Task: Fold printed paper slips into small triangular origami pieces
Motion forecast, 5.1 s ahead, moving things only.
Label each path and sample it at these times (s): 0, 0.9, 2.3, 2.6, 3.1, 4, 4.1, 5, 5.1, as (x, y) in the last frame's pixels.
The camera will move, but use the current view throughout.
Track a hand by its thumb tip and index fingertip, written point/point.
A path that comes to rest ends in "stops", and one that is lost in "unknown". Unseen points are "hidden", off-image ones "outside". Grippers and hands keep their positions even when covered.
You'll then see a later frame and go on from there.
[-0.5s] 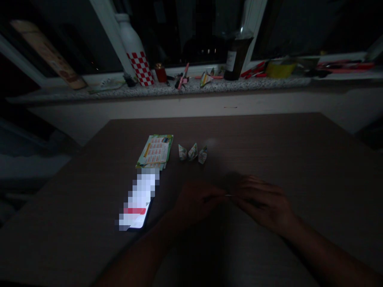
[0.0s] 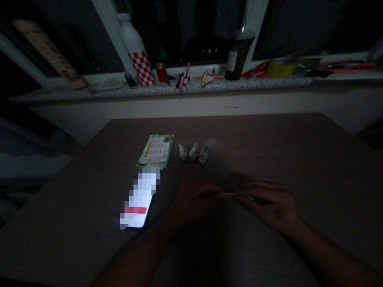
folded printed paper origami piece: (229, 194) (233, 201) (232, 205) (232, 204) (233, 203) (234, 206) (233, 202) (237, 205) (237, 205)
left hand: (223, 196)/(224, 196) (228, 205)/(230, 202) (225, 208)/(225, 207) (226, 208)/(227, 205) (228, 209)/(228, 207) (226, 209)/(226, 208) (223, 206)/(223, 205) (233, 208)/(233, 210) (232, 208)/(233, 210)
right hand: (238, 199)/(236, 198) (236, 204)/(234, 204) (236, 206)/(234, 212) (237, 207)/(235, 209) (236, 207)/(237, 209) (243, 207)/(244, 211) (247, 203)/(249, 208) (241, 206)/(241, 210) (244, 205)/(243, 209)

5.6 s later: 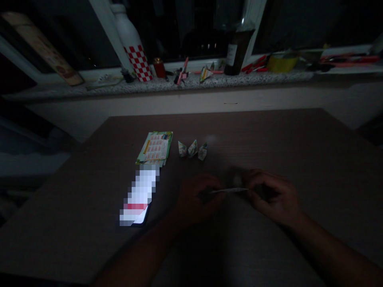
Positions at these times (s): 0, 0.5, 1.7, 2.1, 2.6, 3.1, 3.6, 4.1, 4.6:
folded printed paper origami piece: (230, 191) (236, 192) (237, 190) (232, 185) (237, 193) (241, 199) (235, 194) (232, 197) (229, 189)
left hand: (223, 195)/(223, 193) (226, 196)/(226, 194) (222, 192)/(221, 192) (227, 192)/(226, 194) (227, 198)/(226, 197) (231, 204)/(229, 204) (229, 201)/(226, 201) (228, 202)/(226, 205) (227, 196)/(226, 195)
right hand: (249, 191)/(249, 193) (241, 195)/(237, 193) (238, 182)/(240, 182) (232, 190)/(234, 189) (234, 196)/(234, 196) (236, 202)/(238, 205) (241, 195)/(241, 196) (236, 189)/(236, 195) (232, 194)/(233, 198)

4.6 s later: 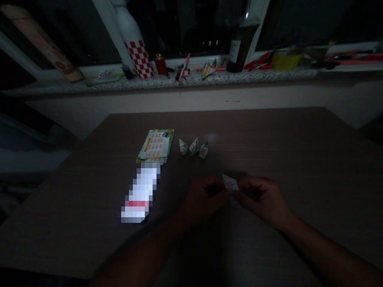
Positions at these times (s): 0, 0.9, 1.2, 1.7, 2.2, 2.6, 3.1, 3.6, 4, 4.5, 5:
folded printed paper origami piece: (231, 187) (224, 181) (225, 180) (230, 186) (223, 184) (223, 181) (224, 181) (225, 180) (223, 176) (224, 176) (216, 170)
left hand: (229, 194)/(228, 193) (224, 188)/(222, 190) (227, 188)/(228, 188) (227, 188)/(227, 190) (223, 189)/(221, 192) (225, 190)/(222, 191) (224, 184)/(226, 190) (228, 185)/(224, 185) (227, 184)/(222, 185) (228, 184)/(225, 185) (217, 176)/(216, 180)
right hand: (234, 193)/(235, 196) (232, 191)/(232, 181) (231, 193)/(227, 181) (235, 190)/(227, 184) (232, 188)/(227, 187) (230, 187)/(227, 186) (230, 185)/(231, 189) (232, 184)/(237, 184) (231, 191)/(222, 181) (231, 191)/(219, 180) (220, 181)/(212, 180)

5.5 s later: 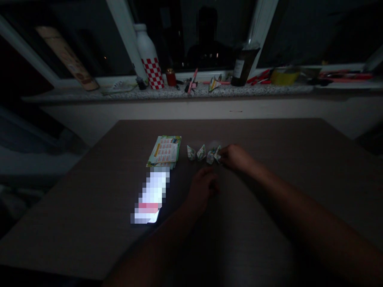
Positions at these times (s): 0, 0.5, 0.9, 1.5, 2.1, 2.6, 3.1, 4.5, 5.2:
flat green and white printed paper slip: (165, 151) (165, 151) (165, 151) (168, 149) (170, 145) (239, 184) (240, 191) (236, 190) (236, 190)
left hand: (216, 175)/(215, 169) (217, 177)/(216, 171) (182, 164)/(181, 156) (172, 156)/(170, 159) (171, 147)/(170, 150) (237, 179)/(234, 181) (233, 185)/(229, 188) (228, 183)/(229, 183) (229, 183)/(229, 183)
right hand: (223, 159)/(221, 162) (224, 156)/(218, 153) (229, 173)/(225, 172) (232, 178)/(228, 178) (231, 180)/(227, 179) (239, 184)/(235, 172) (236, 184)/(235, 179) (238, 183)/(240, 175) (239, 183)/(241, 176)

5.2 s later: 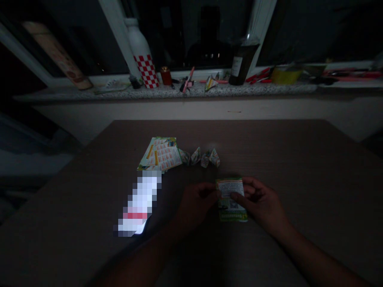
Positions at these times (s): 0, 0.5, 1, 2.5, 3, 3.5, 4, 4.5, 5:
left hand: (222, 193)/(223, 192) (222, 192)/(222, 193) (222, 192)/(223, 192) (221, 193)/(210, 194) stops
right hand: (232, 194)/(236, 184) (232, 194)/(235, 184) (231, 194)/(234, 185) (233, 194)/(236, 182) (232, 194)/(234, 181) (230, 195)/(229, 180) stops

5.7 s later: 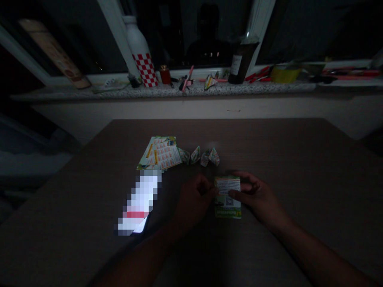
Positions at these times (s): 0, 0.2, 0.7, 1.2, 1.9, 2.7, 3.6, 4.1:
flat green and white printed paper slip: (228, 197) (225, 195) (223, 195) (219, 194) stops
left hand: (218, 189)/(210, 193) (214, 188)/(207, 191) (212, 187)/(206, 189) (207, 187)/(204, 187) (207, 187)/(205, 188) (208, 187)/(205, 187) (225, 208)/(226, 211) (224, 208)/(225, 210)
right hand: (230, 192)/(232, 175) (231, 190)/(234, 175) (231, 190)/(235, 179) (228, 192)/(228, 184) (229, 195)/(227, 189) (233, 208)/(228, 189) (233, 192)/(228, 188) (231, 176)/(227, 174)

